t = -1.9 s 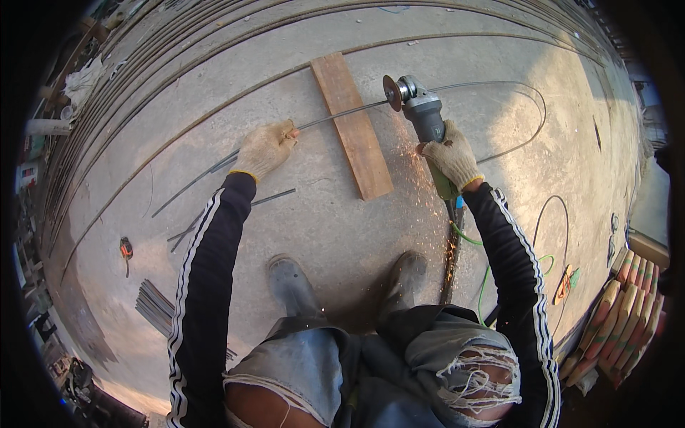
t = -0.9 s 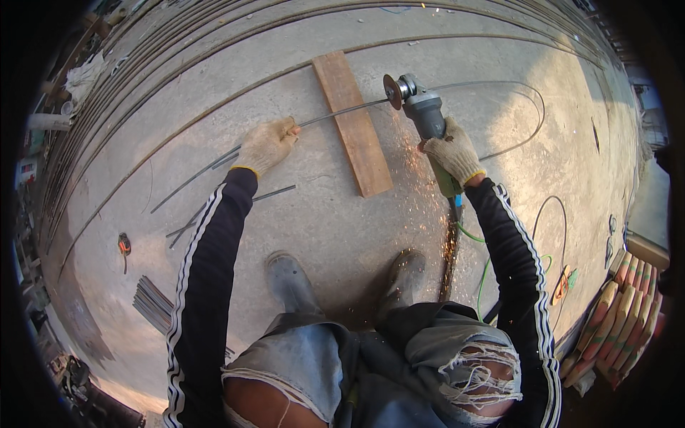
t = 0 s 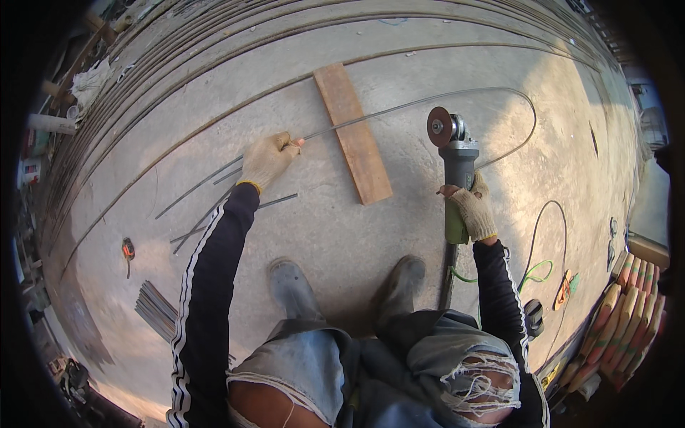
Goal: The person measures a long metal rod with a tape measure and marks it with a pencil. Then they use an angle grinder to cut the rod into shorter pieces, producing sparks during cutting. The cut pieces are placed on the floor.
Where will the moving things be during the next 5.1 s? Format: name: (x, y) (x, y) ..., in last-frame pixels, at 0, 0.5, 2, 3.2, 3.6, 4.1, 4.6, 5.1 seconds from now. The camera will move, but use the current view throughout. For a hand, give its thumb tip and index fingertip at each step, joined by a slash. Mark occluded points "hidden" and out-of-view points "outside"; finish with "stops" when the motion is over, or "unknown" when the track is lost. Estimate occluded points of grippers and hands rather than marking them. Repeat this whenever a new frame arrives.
angle grinder: (459, 171) (516, 225) (512, 283) (497, 267) stops
long U-shaped metal rod: (522, 93) (521, 84) (544, 145) (544, 145) (544, 145) (545, 146) (559, 122) (545, 91)
short straight metal rod piece: hidden hidden (388, 77) (234, 188) stops
left hand: (300, 142)/(284, 152) (289, 137)/(270, 150) (377, 128)/(387, 114) (301, 146)/(299, 126) (429, 147)/(427, 133) (435, 163)/(433, 156) (462, 68)/(460, 62) (347, 32)/(329, 33)
right hand: (445, 189)/(456, 180) (500, 233)/(506, 232) (499, 289)/(504, 288) (483, 280)/(492, 276) stops

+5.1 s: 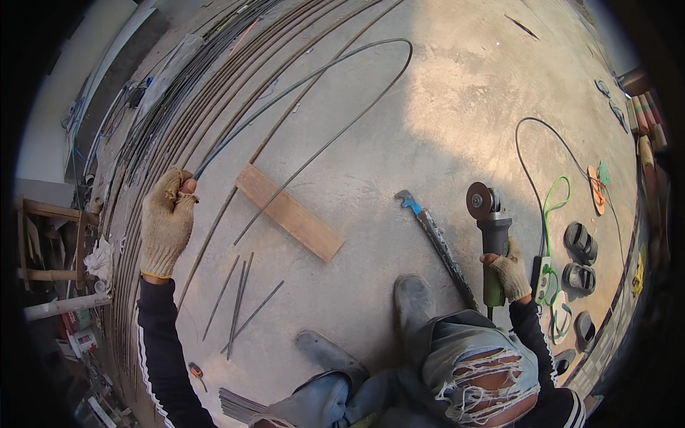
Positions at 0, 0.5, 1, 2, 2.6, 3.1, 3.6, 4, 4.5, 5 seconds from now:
angle grinder: (493, 238) (482, 237) (484, 235) (466, 226) (412, 194) (377, 179) stops
long U-shaped metal rod: (407, 41) (342, 86) (317, 105) (329, 104) stops
left hand: (195, 182)/(191, 186) (185, 250)/(186, 254) (198, 235)/(197, 240) (278, 260)/(273, 268) (269, 253)/(266, 254) stops
right hand: (484, 257)/(495, 248) (473, 257)/(483, 247) (475, 253)/(485, 242) (459, 251)/(468, 235) (411, 218)/(415, 199) (376, 203)/(386, 182) (376, 200)/(385, 178) (377, 201)/(386, 179) (379, 201)/(387, 180) (380, 196)/(388, 177)

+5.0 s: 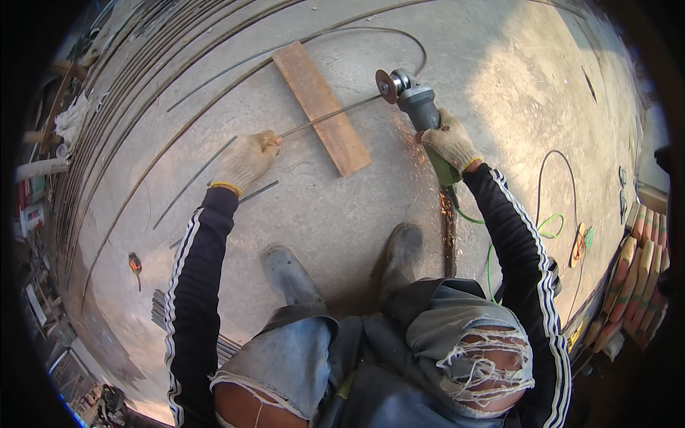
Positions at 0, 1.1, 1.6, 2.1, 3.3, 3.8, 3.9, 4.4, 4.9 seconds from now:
angle grinder: (425, 119) (426, 118) (427, 117) (427, 114) (473, 136) (486, 164) (486, 167) (497, 176) (503, 183)
long U-shaped metal rod: (413, 36) (413, 37) (414, 37) (412, 35) (379, 28) (355, 32) stops
short straight metal rod piece: hidden hidden hidden hidden (303, 155) (205, 189) (187, 204) stops
left hand: (278, 142)/(268, 148) (279, 145)/(272, 148) (280, 143)/(271, 147) (280, 143)/(273, 148) (304, 162)/(299, 176) (211, 219)/(209, 222) (191, 209)/(188, 210) (373, 42)/(368, 50) (227, 91)/(222, 84)
right hand: (420, 137)/(431, 125) (422, 137)/(433, 125) (423, 136)/(434, 124) (425, 134)/(434, 120) (460, 148)/(469, 143) (474, 176)/(482, 173) (475, 178)/(483, 176) (484, 186)/(492, 183) (491, 191)/(498, 189)

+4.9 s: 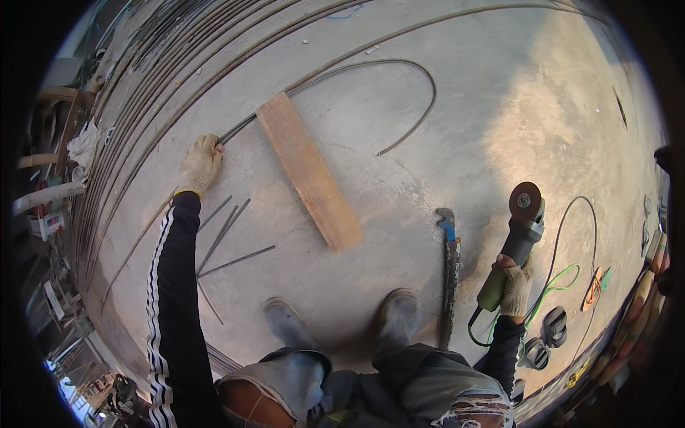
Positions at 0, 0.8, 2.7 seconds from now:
angle grinder: (516, 246) (512, 248) (405, 168)
long U-shaped metal rod: (359, 64) (372, 117) (358, 129)
left hand: (221, 143)/(216, 133) (241, 203)/(238, 205) (248, 202)/(243, 194)
right hand: (500, 257)/(509, 251) (495, 262)/(505, 254) (395, 195)/(414, 170)

